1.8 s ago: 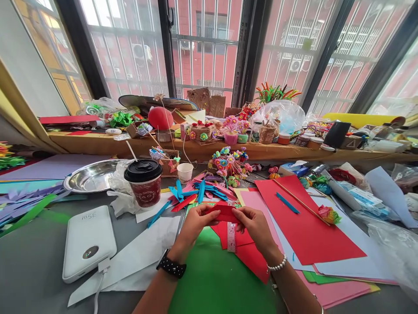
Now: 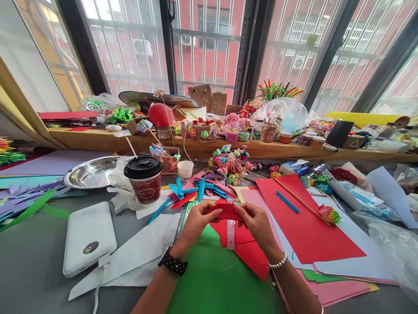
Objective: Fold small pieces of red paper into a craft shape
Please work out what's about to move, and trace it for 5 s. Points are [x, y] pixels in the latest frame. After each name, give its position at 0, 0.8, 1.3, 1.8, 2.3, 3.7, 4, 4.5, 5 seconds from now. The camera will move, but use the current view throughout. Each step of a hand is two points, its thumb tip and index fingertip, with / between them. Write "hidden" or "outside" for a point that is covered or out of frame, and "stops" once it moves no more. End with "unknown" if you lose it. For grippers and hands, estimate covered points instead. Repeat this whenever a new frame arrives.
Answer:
right hand: [238, 206]/[235, 215] [236, 211]/[232, 207] [238, 211]/[230, 208] [237, 215]/[229, 212] [233, 213]/[228, 210] [232, 211]/[230, 215] [232, 212]/[230, 215] [231, 213]/[230, 216] [233, 209]/[231, 216]

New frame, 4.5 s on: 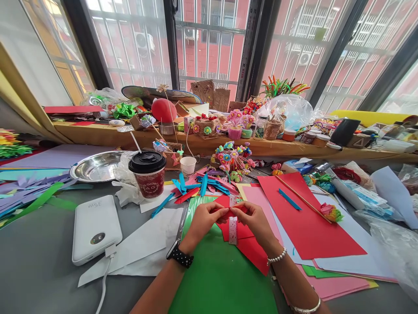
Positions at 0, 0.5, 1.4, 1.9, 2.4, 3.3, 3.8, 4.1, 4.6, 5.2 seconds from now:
left hand: [229, 209]/[228, 213] [227, 210]/[228, 213] [226, 209]/[227, 208] stops

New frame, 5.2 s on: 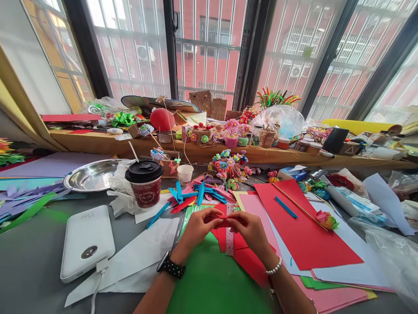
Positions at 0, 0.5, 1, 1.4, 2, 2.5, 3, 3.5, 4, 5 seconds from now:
small folded red paper: [223, 219] [222, 225] [222, 228] [221, 229] [219, 230] [221, 228] [220, 229] [221, 231] [221, 228] [222, 223]
left hand: [223, 220]/[224, 217] [222, 223]/[223, 223] [221, 226]/[221, 226] [221, 227]/[221, 228] [220, 232]/[218, 231] [220, 226]/[219, 228] [220, 229]/[218, 230] [222, 232]/[219, 229] [220, 227]/[217, 225] [221, 218]/[220, 224]
right hand: [230, 219]/[227, 220] [228, 220]/[226, 224] [225, 225]/[223, 229] [223, 227]/[222, 231] [223, 230]/[219, 232] [225, 229]/[220, 233] [220, 230]/[220, 233] [221, 230]/[224, 232] [223, 227]/[225, 229] [229, 218]/[224, 224]

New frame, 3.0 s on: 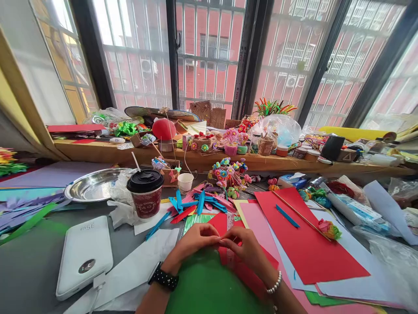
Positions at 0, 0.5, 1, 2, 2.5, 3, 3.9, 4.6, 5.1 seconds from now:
small folded red paper: [221, 240] [222, 242] [222, 239] [223, 233] [223, 236] [223, 237] [224, 229] [226, 227] [226, 226]
left hand: [221, 239]/[219, 241] [223, 242]/[220, 240] [221, 238]/[218, 235] [222, 228]/[221, 234] [223, 233]/[221, 237] [223, 229]/[221, 239] [222, 226]/[220, 229] [223, 228]/[225, 228] [224, 230]/[223, 221]
right hand: [221, 240]/[221, 244] [222, 241]/[225, 242] [224, 237]/[226, 240] [230, 228]/[225, 234] [227, 233]/[229, 239] [228, 229]/[230, 241] [228, 237]/[226, 225] [231, 230]/[230, 229] [232, 229]/[233, 221]

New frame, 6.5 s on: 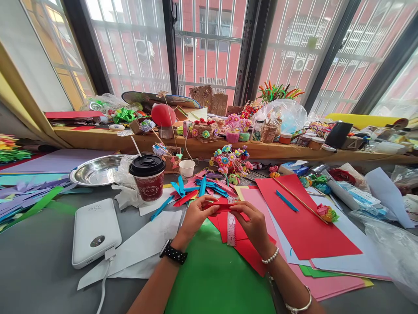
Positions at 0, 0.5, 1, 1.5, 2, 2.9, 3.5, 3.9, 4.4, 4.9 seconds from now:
small folded red paper: [223, 206] [221, 216] [224, 218] [223, 221] [222, 221] [222, 219] [223, 210] stops
left hand: [220, 206]/[218, 201] [221, 215]/[223, 215] [222, 218]/[225, 219] [222, 220]/[223, 220] [221, 217]/[222, 222] [222, 222]/[222, 219] [222, 212]/[220, 208] [219, 209]/[214, 204] [219, 207]/[214, 204] [219, 205]/[217, 200]
right hand: [234, 211]/[229, 209] [226, 218]/[223, 215] [227, 217]/[227, 225] [226, 218]/[224, 224] [225, 221]/[221, 224] [224, 217]/[224, 223] [230, 208]/[228, 213] [231, 207]/[231, 215] [232, 206]/[231, 214] [228, 212]/[227, 220]

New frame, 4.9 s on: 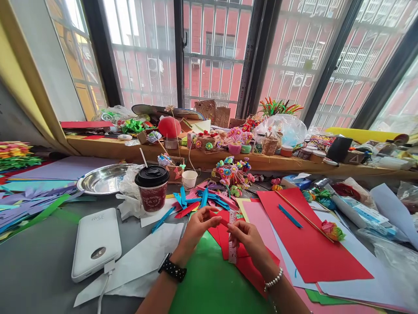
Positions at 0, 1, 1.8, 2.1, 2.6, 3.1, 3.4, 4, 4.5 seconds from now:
small folded red paper: [223, 222] [223, 229] [197, 198] stops
red paper square: [231, 242] [231, 242] [231, 242] [231, 242] [233, 238] [233, 239] [233, 238] [230, 238] [229, 224]
small pink patterned ruler: [233, 238] [233, 238] [233, 238] [232, 236] [244, 222] [244, 218] stops
left hand: [221, 218]/[219, 213] [225, 225]/[225, 228] [209, 205]/[191, 193] [228, 244]/[227, 218] [224, 248]/[224, 223] [225, 242]/[220, 221] [225, 244]/[220, 219] [214, 221]/[216, 217] [210, 211]/[208, 209]
right hand: [230, 226]/[230, 235] [227, 230]/[225, 236] [242, 216]/[238, 222] [226, 248]/[227, 222] [250, 231]/[241, 216] [246, 231]/[239, 222] [246, 231]/[239, 222] [243, 231]/[238, 221] [246, 214]/[239, 216]

